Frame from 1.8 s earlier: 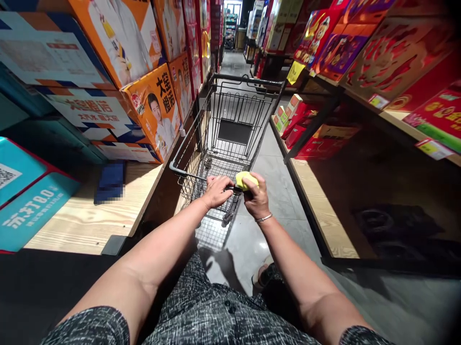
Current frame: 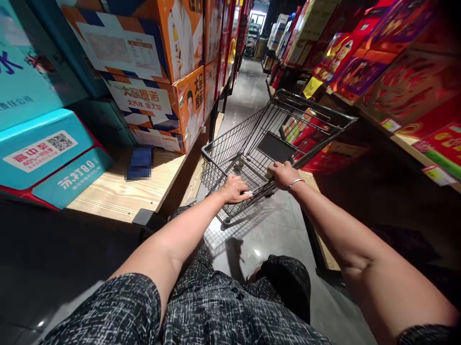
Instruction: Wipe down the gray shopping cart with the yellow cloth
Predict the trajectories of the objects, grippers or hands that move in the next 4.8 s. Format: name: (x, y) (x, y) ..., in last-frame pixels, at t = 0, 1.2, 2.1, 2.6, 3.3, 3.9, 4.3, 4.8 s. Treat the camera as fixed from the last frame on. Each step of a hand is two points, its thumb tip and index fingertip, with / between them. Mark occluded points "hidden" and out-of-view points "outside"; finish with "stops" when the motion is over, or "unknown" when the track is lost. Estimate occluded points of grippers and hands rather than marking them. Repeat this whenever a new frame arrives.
gray wire shopping cart: (261, 155) (307, 178) (296, 175) (295, 177) (297, 176) (286, 175) stops
yellow cloth: (271, 172) (265, 184) (259, 191) (251, 213) (255, 213) (314, 189) (279, 179) (248, 208)
left hand: (252, 196)/(243, 197) (237, 182)/(231, 183) (234, 180)/(235, 180) (246, 191)/(250, 182) (244, 189)/(252, 176) (238, 179)/(243, 171) (249, 183)/(256, 174) (237, 180)/(255, 171)
right hand: (274, 177)/(268, 175) (267, 194)/(260, 184) (256, 199)/(249, 193) (248, 216)/(242, 215) (252, 216)/(244, 214) (316, 196)/(309, 188) (282, 187)/(276, 178) (241, 210)/(237, 211)

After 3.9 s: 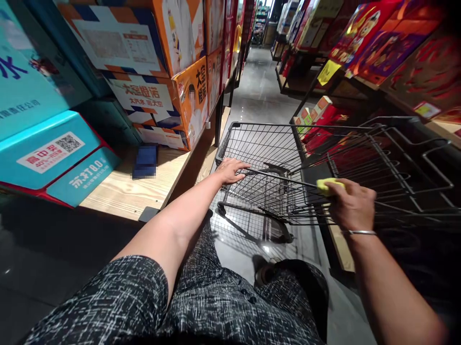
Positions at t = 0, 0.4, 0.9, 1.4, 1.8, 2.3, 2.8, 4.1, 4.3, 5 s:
gray wire shopping cart: (297, 171) (303, 170) (299, 169) (304, 169) (310, 172) (310, 171) (303, 168) (301, 172) (301, 172) (299, 168)
yellow cloth: (328, 186) (289, 175) (255, 205) (305, 181) (268, 203) (294, 182) (331, 192) (283, 210) (282, 210) (277, 211)
left hand: (244, 176)/(249, 168) (255, 180)/(263, 170) (243, 177)/(262, 167) (247, 181)/(266, 167) (247, 177)/(261, 165) (263, 187)/(277, 168) (257, 182)/(271, 163) (264, 188)/(275, 164) (266, 187)/(272, 164) (251, 176)/(256, 158)
right hand: (330, 193)/(322, 184) (292, 184)/(285, 174) (248, 207)/(244, 209) (299, 193)/(291, 183) (267, 209)/(259, 206) (297, 191)/(288, 182) (329, 203)/(319, 192) (290, 219)/(281, 211) unknown

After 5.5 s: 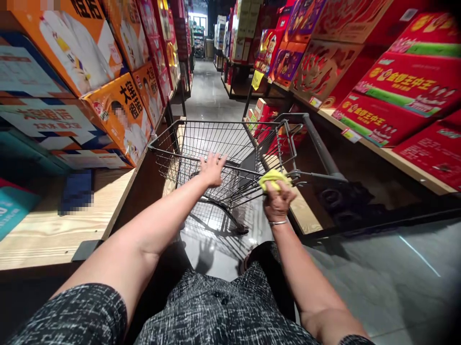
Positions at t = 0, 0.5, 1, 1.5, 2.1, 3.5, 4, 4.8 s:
gray wire shopping cart: (234, 159) (233, 160) (232, 160) (226, 158) (204, 154) (193, 155) (198, 154) (210, 153)
yellow cloth: (273, 179) (327, 181) (329, 170) (292, 181) (242, 156) hidden (218, 163) (217, 177)
left hand: (219, 179)/(226, 156) (243, 185)/(250, 171) (255, 183)/(251, 171) (237, 169)/(231, 162) (213, 161)/(219, 152) (213, 184)/(203, 147) (205, 183)/(200, 151) (190, 178)/(192, 175)
right hand: (271, 194)/(265, 183) (330, 196)/(328, 187) (323, 179)/(325, 166) (288, 193)/(290, 182) (244, 164)/(248, 144) unknown

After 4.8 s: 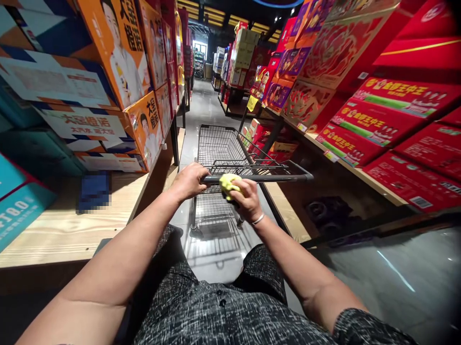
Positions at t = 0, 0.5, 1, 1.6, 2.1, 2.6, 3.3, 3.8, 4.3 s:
gray wire shopping cart: (225, 163) (227, 161) (224, 158) (226, 159) (220, 165) (226, 168) (243, 171) (244, 178) (242, 178)
yellow cloth: (229, 184) (310, 173) (237, 164) (285, 159) (271, 166) (250, 169) (250, 172) (227, 172) (250, 182)
left hand: (206, 183)/(207, 181) (198, 180)/(203, 179) (222, 188)/(215, 179) (222, 181)/(211, 175) (209, 159)/(199, 146) (237, 170)/(236, 173) (199, 162)/(195, 168) (200, 164)/(197, 157) (197, 153)/(185, 145)
right hand: (232, 193)/(227, 193) (312, 178)/(311, 170) (239, 168)/(238, 164) (287, 163)/(284, 157) (275, 173)/(273, 169) (245, 173)/(249, 170) (253, 180)/(250, 173) (231, 178)/(226, 170) (253, 189)/(250, 184)

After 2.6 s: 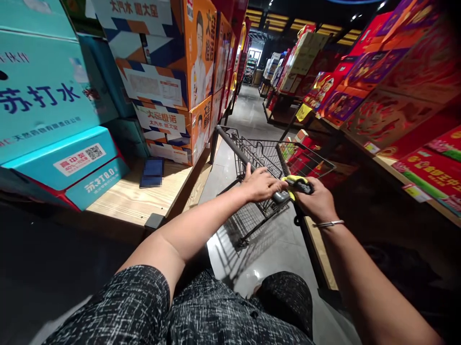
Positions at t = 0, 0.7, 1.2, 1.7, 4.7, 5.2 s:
gray wire shopping cart: (268, 177) (288, 185) (287, 193) (283, 192) (259, 180) (261, 182)
yellow cloth: (296, 184) (293, 187) (266, 181) (290, 198) (256, 162) (263, 185)
left hand: (283, 183)/(278, 186) (242, 166)/(236, 171) (241, 168)/(240, 161) (239, 157)/(229, 147) (240, 173)/(232, 152) (238, 170)/(232, 151)
right hand: (290, 188)/(295, 185) (295, 197)/(292, 189) (269, 188)/(266, 180) (292, 206)/(290, 201) (256, 166)/(255, 160) (267, 186)/(265, 182)

